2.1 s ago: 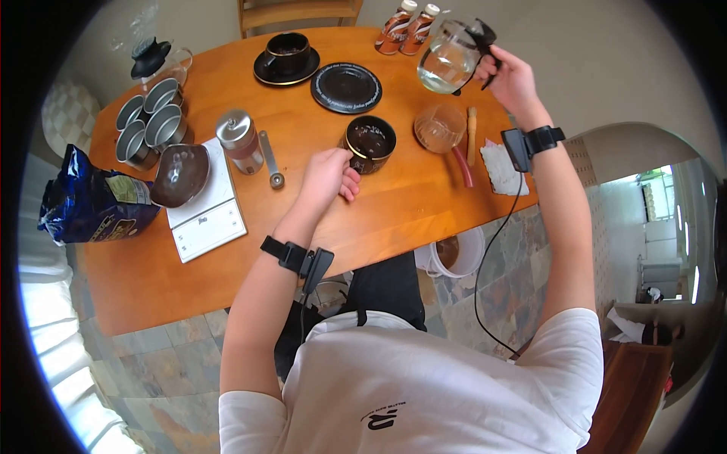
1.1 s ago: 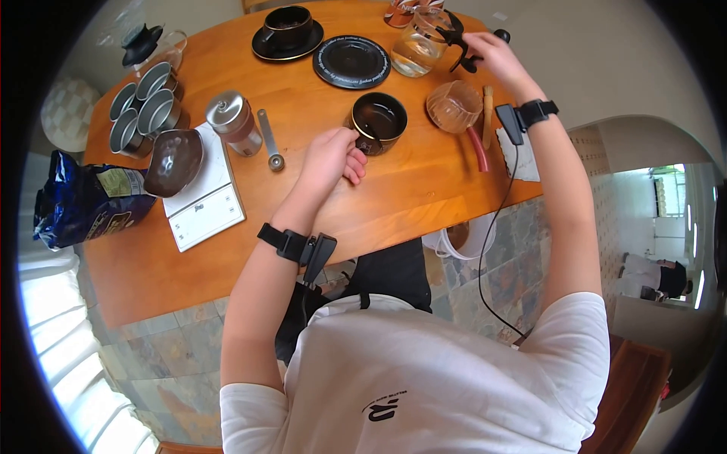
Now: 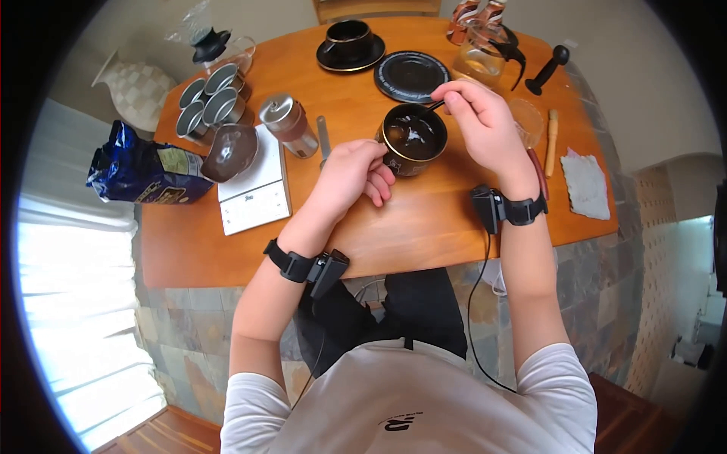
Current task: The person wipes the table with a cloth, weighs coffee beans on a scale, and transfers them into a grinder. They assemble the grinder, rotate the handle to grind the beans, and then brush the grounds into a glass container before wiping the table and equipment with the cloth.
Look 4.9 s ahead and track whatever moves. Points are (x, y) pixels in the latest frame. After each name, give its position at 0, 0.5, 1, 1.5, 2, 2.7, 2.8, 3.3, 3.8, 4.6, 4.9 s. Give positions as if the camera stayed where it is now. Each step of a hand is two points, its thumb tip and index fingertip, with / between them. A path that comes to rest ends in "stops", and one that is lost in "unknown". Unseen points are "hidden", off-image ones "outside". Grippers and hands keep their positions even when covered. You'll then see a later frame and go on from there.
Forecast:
gold spoon with black handle: (418, 116) (414, 131) (417, 142) (412, 140) (417, 131) (412, 139) (420, 133) (421, 138) (425, 127) (433, 130) (419, 138)
black patterned cup with gold rim: (412, 138) (402, 150) (399, 154) (399, 154) (400, 152) (399, 154) (402, 154) (406, 154) (404, 154) stops
left hand: (378, 144)/(373, 167) (368, 155)/(362, 177) (365, 156)/(357, 177) (365, 157)/(357, 179) (363, 161)/(367, 181) (364, 155)/(360, 177) (365, 158)/(367, 178) (369, 158)/(378, 178) (368, 157)/(371, 178) (364, 151)/(354, 174) (362, 149)/(350, 173)
right hand: (446, 96)/(436, 95) (422, 123)/(419, 123) (426, 122)/(424, 125) (416, 131)/(415, 134) (424, 122)/(423, 124) (419, 129)/(417, 130) (424, 123)/(423, 126) (425, 128)/(422, 133) (429, 120)/(424, 123) (429, 111)/(437, 115) (414, 119)/(415, 132)

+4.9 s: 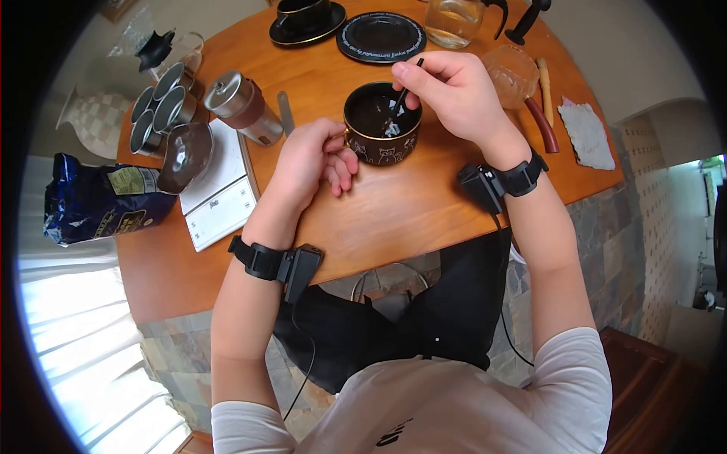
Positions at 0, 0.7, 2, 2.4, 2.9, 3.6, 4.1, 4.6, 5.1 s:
gold spoon with black handle: (403, 94) (411, 92) (402, 107) (406, 107) (415, 95) (398, 90) (421, 90) (408, 96) (403, 96)
black patterned cup with gold rim: (383, 123) (392, 131) (390, 131) (391, 132) (394, 134) (396, 135) (391, 130) stops
left hand: (335, 119)/(324, 150) (343, 125)/(332, 156) (341, 129)/(353, 155) (342, 130)/(355, 155) (347, 133)/(359, 159) (347, 134)/(358, 161) (345, 129)/(353, 155) (342, 128)/(353, 153) (346, 126)/(346, 155)
right hand: (395, 68)/(397, 86) (407, 64)/(410, 71) (395, 90)/(402, 92) (400, 88)/(399, 96) (408, 63)/(415, 70) (405, 50)/(402, 72) (402, 70)/(425, 83) (411, 44)/(412, 71) (411, 44)/(410, 73)

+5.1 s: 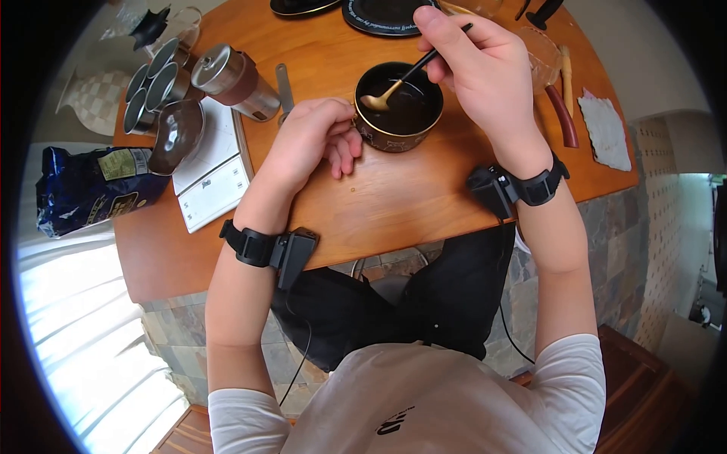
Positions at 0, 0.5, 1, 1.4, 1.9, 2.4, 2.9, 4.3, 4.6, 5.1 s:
gold spoon with black handle: (411, 72) (424, 87) (435, 91) (425, 69) (423, 70) (419, 73) (411, 74) (401, 70) (400, 80) (400, 69)
black patterned cup with gold rim: (398, 107) (396, 100) (391, 93) (394, 99) (380, 86) (388, 98) (388, 88) (386, 93) stops
left hand: (347, 102)/(346, 134) (347, 104)/(356, 129) (344, 99)/(354, 123) (342, 102)/(356, 126) (330, 93)/(345, 117) (332, 98)/(349, 122) (337, 100)/(356, 121) (331, 95)/(348, 121) stops
right hand: (424, 13)/(421, 45) (407, 40)/(420, 73) (440, 42)/(431, 57) (411, 50)/(415, 52) (413, 58)/(418, 53) (423, 53)/(419, 63) (415, 61)/(410, 67) (401, 60)/(397, 61) (404, 65)/(399, 78) (401, 63)/(399, 64)

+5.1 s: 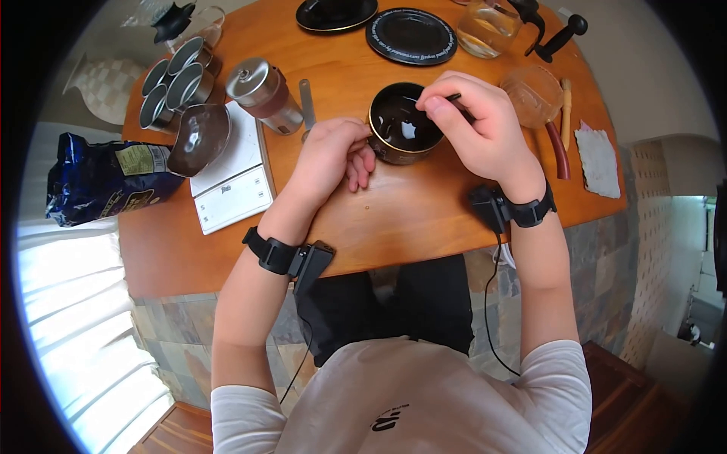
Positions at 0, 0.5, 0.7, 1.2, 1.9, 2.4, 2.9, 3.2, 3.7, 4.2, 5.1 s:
gold spoon with black handle: (426, 109) (437, 98) (435, 99) (431, 109) (438, 108) (434, 110) (421, 112) (422, 113) (434, 118) (436, 107) (437, 107)
right hand: (428, 104)/(424, 104) (453, 85)/(445, 87) (447, 89)/(445, 90) (427, 98)/(429, 94) (433, 99)/(438, 100) (431, 99)/(434, 99) (428, 101)/(426, 104) (427, 103)/(426, 106) (435, 101)/(436, 101) stops

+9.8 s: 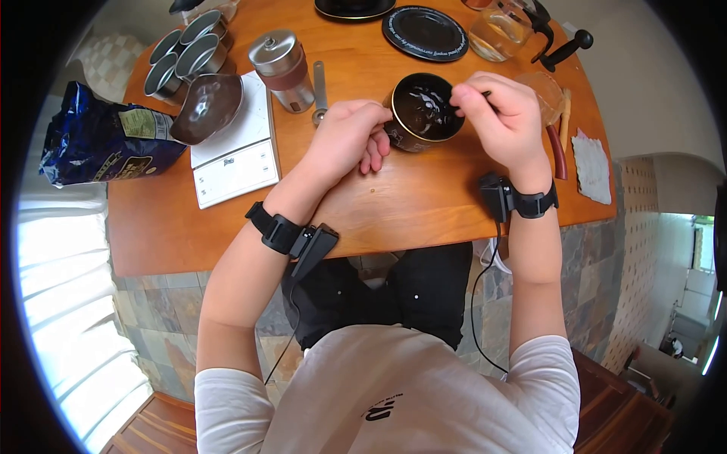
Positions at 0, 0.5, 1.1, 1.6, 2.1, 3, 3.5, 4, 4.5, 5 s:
right hand: (455, 87)/(456, 89) (460, 81)/(459, 88) (457, 86)/(455, 91) (452, 94)/(454, 96) (462, 86)/(461, 89) (463, 80)/(460, 86) (451, 90)/(447, 95) (455, 89)/(451, 94) (457, 82)/(456, 90) (446, 98)/(445, 102)

